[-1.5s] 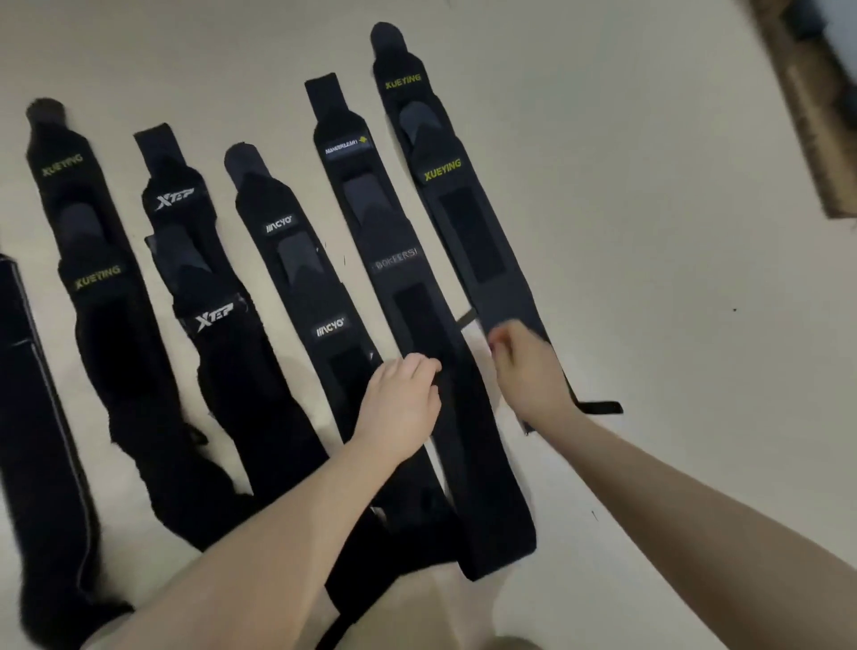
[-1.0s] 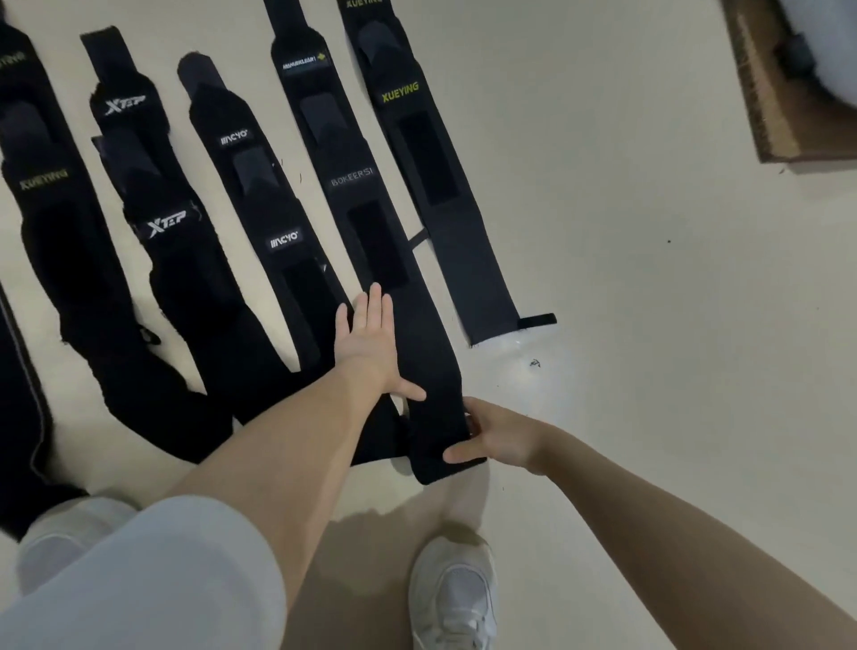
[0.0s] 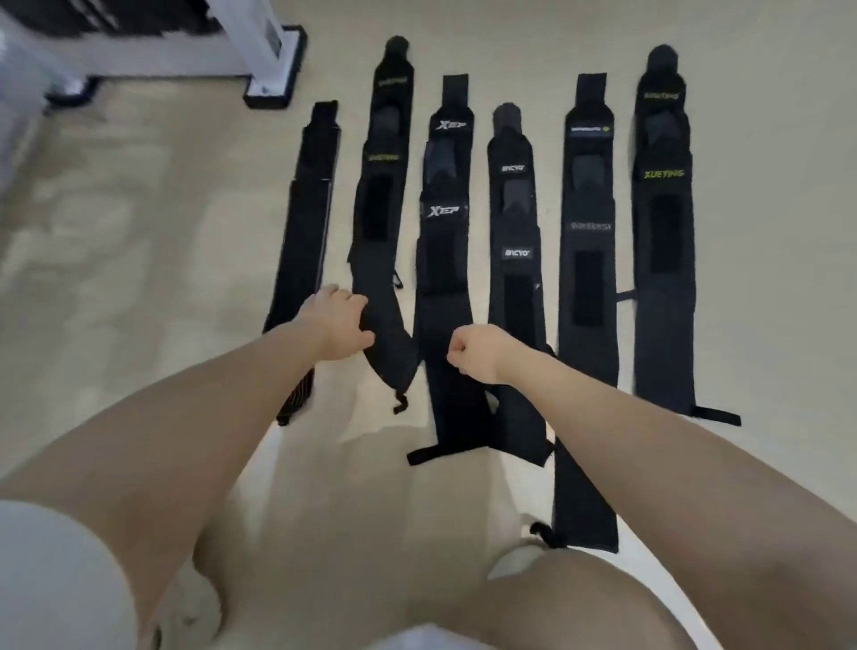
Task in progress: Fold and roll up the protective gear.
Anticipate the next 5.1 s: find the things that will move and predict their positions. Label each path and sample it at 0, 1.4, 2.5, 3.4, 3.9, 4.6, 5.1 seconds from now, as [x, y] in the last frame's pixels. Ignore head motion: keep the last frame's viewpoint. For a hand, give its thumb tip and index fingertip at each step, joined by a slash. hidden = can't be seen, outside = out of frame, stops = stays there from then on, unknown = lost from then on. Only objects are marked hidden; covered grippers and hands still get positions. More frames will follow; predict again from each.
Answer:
black wrist wraps with white edging: [303, 248] [280, 310] [297, 294] [262, 278] [246, 288] [264, 288] [270, 282]
left hand: [374, 329]/[365, 292] [282, 306]/[290, 275] [288, 322]/[296, 240] [251, 367]/[269, 375] [248, 417]/[247, 417] [258, 410]/[261, 393] [261, 429]/[272, 396]
right hand: [452, 348]/[455, 358] [280, 387]/[304, 400] [303, 178]/[319, 171] [277, 326]/[277, 334] [253, 399]/[255, 412] [282, 417]/[295, 407] [293, 427]/[288, 415]

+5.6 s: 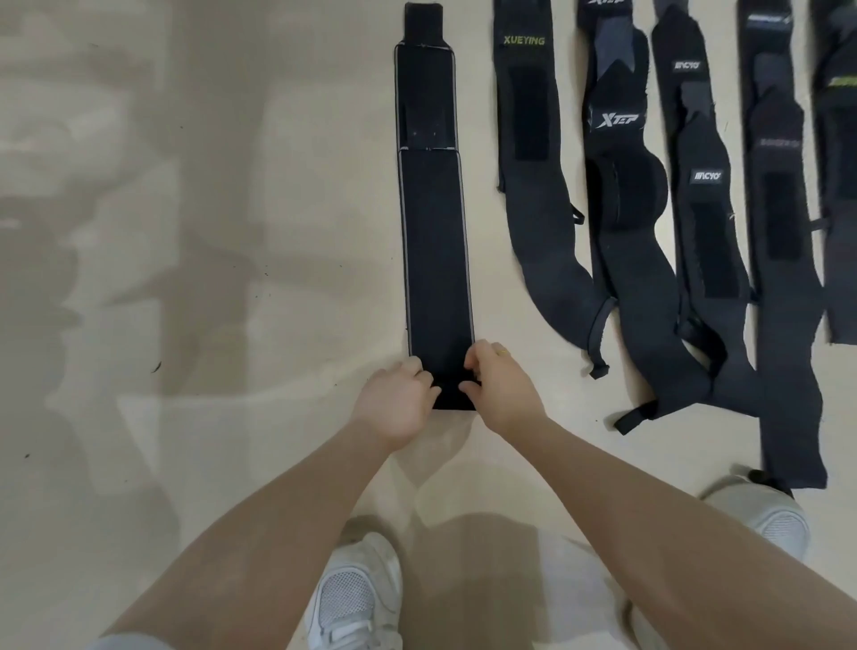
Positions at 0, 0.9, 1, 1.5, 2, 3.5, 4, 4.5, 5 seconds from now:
black wrist wraps with white edging: [434, 221] [435, 211] [435, 210] [434, 202] [433, 206] [426, 220] [419, 216] [416, 206] [411, 199]
left hand: [435, 379]/[421, 386] [457, 378]/[434, 368] [445, 362]/[434, 351] [448, 360]/[433, 346] [428, 337]/[422, 325] [434, 336]/[437, 312] [426, 349]/[417, 319] [421, 292]/[411, 280] [404, 271]/[410, 254]
right hand: [467, 377]/[468, 366] [471, 365]/[458, 354] [472, 354]/[466, 338] [463, 350]/[458, 346] [469, 382]/[477, 357] [454, 343]/[453, 334] [452, 304]/[442, 303] [437, 294]/[439, 285] [431, 292]/[428, 260]

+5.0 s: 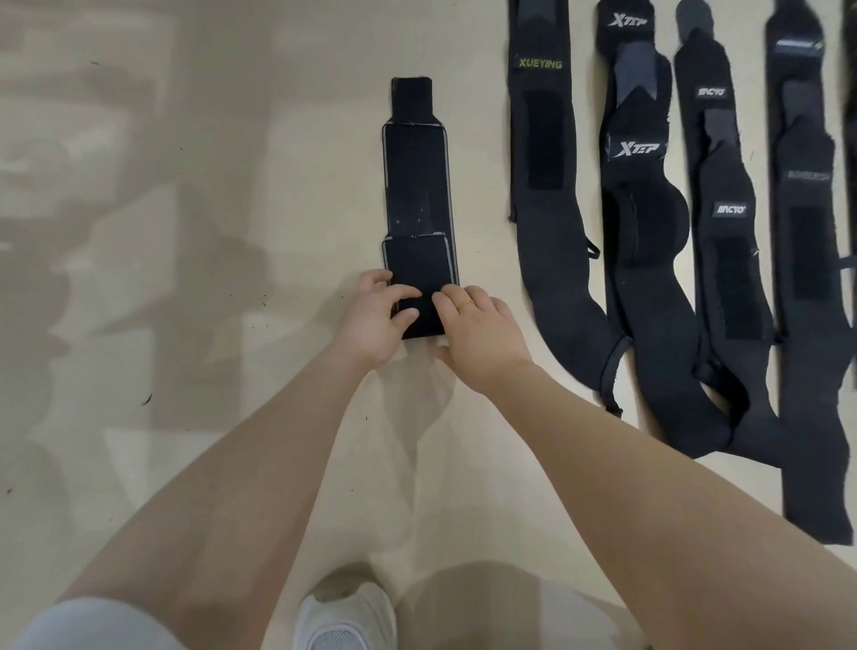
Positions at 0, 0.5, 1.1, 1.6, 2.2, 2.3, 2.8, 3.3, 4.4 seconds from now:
black wrist wraps with white edging: [418, 230] [456, 310] [462, 306] [467, 301] [462, 294] [458, 297] [467, 320] [466, 314] [471, 371]
left hand: [408, 305]/[415, 285] [417, 366]/[412, 371] [437, 357]/[430, 323] [452, 346]/[442, 308] [456, 363]/[442, 335] [455, 367]/[439, 337] [458, 369]/[450, 340] [465, 339]/[440, 327] [459, 363]/[460, 340]
right hand: [436, 329]/[434, 294] [433, 390]/[438, 380] [434, 365]/[448, 349] [449, 344]/[463, 333] [448, 324]/[450, 311] [449, 320]/[451, 318] [477, 331]/[483, 336] [454, 370]/[469, 335] [482, 336]/[476, 340]

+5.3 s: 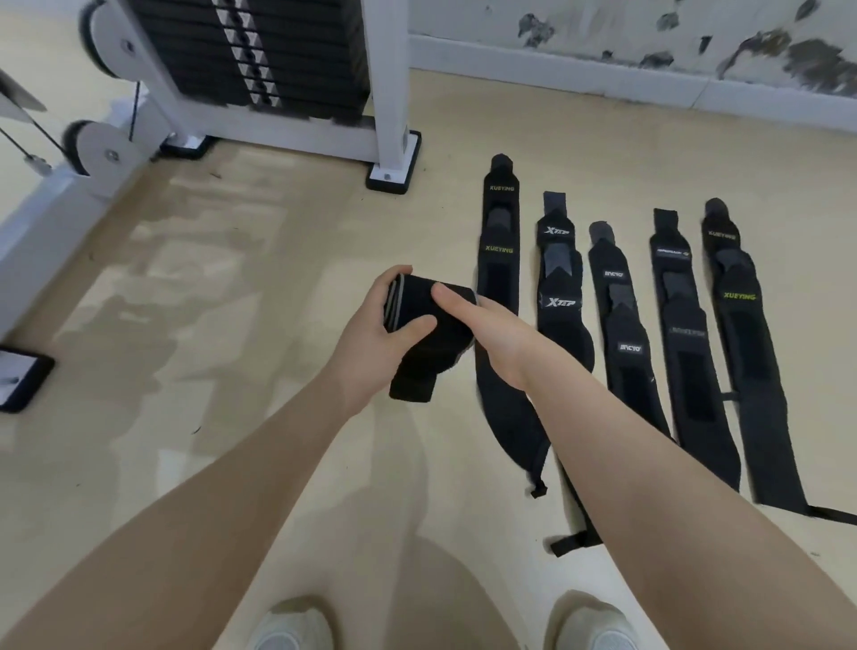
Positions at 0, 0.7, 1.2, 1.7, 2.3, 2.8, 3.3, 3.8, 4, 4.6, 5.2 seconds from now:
black wrist wraps with white edging: [431, 328] [478, 317] [468, 304] [439, 339] [414, 317] [429, 310] [417, 323] [417, 330] [428, 337] [437, 333] [426, 330]
left hand: [429, 313]/[413, 267] [489, 301]/[467, 261] [462, 286]/[450, 278] [458, 331]/[465, 337] [435, 309]/[437, 303] [430, 296]/[459, 345] [421, 305]/[415, 293] [408, 312]/[402, 303] [413, 324]/[416, 310] [447, 310]/[431, 301] [455, 320]/[454, 320]
right hand: [423, 291]/[429, 304] [481, 273]/[475, 290] [471, 306]/[469, 278] [451, 328]/[450, 269] [441, 321]/[434, 317] [435, 299]/[458, 306] [411, 336]/[408, 315] [430, 318]/[430, 312] [435, 313]/[439, 313] [432, 293]/[424, 316] [462, 311]/[441, 310]

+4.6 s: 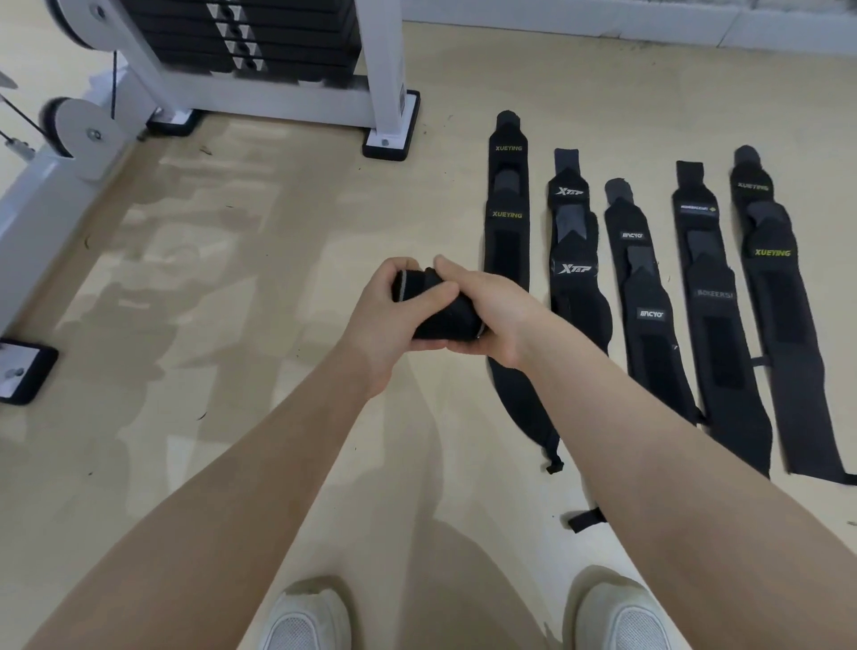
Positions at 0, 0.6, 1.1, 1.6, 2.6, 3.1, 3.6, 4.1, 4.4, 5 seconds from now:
black wrist wraps with white edging: [439, 306] [431, 303] [392, 313] [360, 326] stops
black XUEYING wrist wraps with yellow lettering: [508, 264] [508, 264] [508, 264] [508, 264] [549, 263] [550, 229] [555, 196] [495, 225] [497, 258] [464, 299]
left hand: [449, 279]/[431, 271] [459, 292]/[459, 292] [395, 330]/[365, 314] [405, 339]/[393, 292] [493, 348]/[478, 333] [504, 313]/[479, 294] [522, 275]/[530, 290] [455, 320]/[442, 307] [479, 402]/[477, 398] [450, 436]/[454, 430]
right hand: [431, 262]/[425, 288] [467, 281]/[444, 281] [464, 337]/[466, 354] [523, 341]/[539, 326] [513, 388]/[524, 355] [526, 322]/[523, 317] [521, 292]/[508, 275] [518, 346]/[515, 345] [478, 439]/[488, 402] [463, 434]/[462, 443]

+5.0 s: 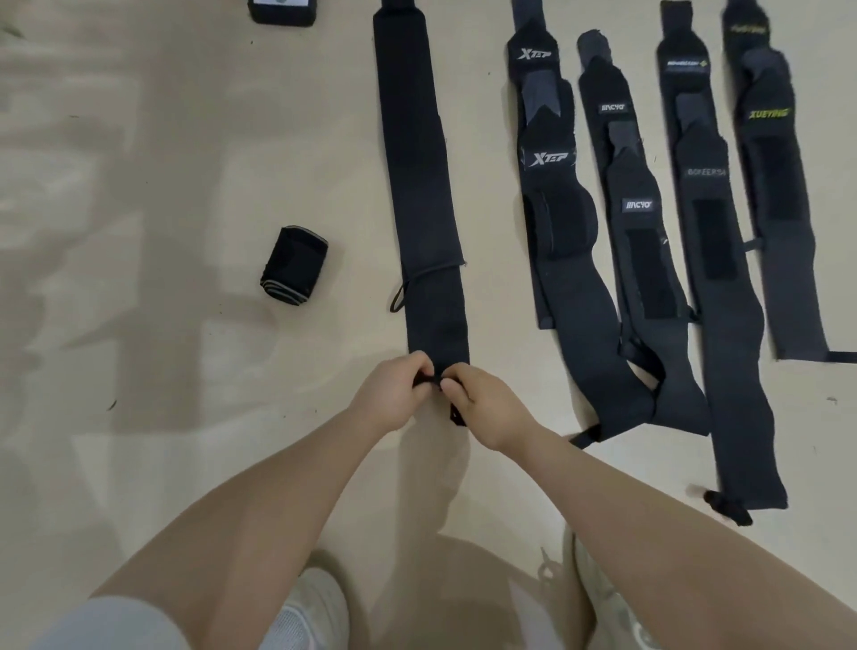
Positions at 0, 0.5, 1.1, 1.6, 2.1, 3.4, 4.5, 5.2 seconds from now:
black XUEYING wrist wraps with yellow lettering: [423, 201] [426, 210] [427, 207] [427, 207] [422, 206] [418, 206] [420, 207] [419, 221]
left hand: [424, 381]/[427, 374] [432, 372]/[430, 359] [437, 355]/[439, 349] [433, 353]/[434, 345] [428, 347]/[430, 346] [429, 345]/[427, 339] [436, 338]/[432, 332] [438, 368]/[433, 348]
right hand: [439, 379]/[439, 387] [466, 360]/[468, 352] [467, 357]/[464, 354] [466, 345]/[472, 351] [470, 355]/[462, 351] [457, 361]/[458, 353] [469, 372]/[478, 355] [461, 348]/[458, 335]

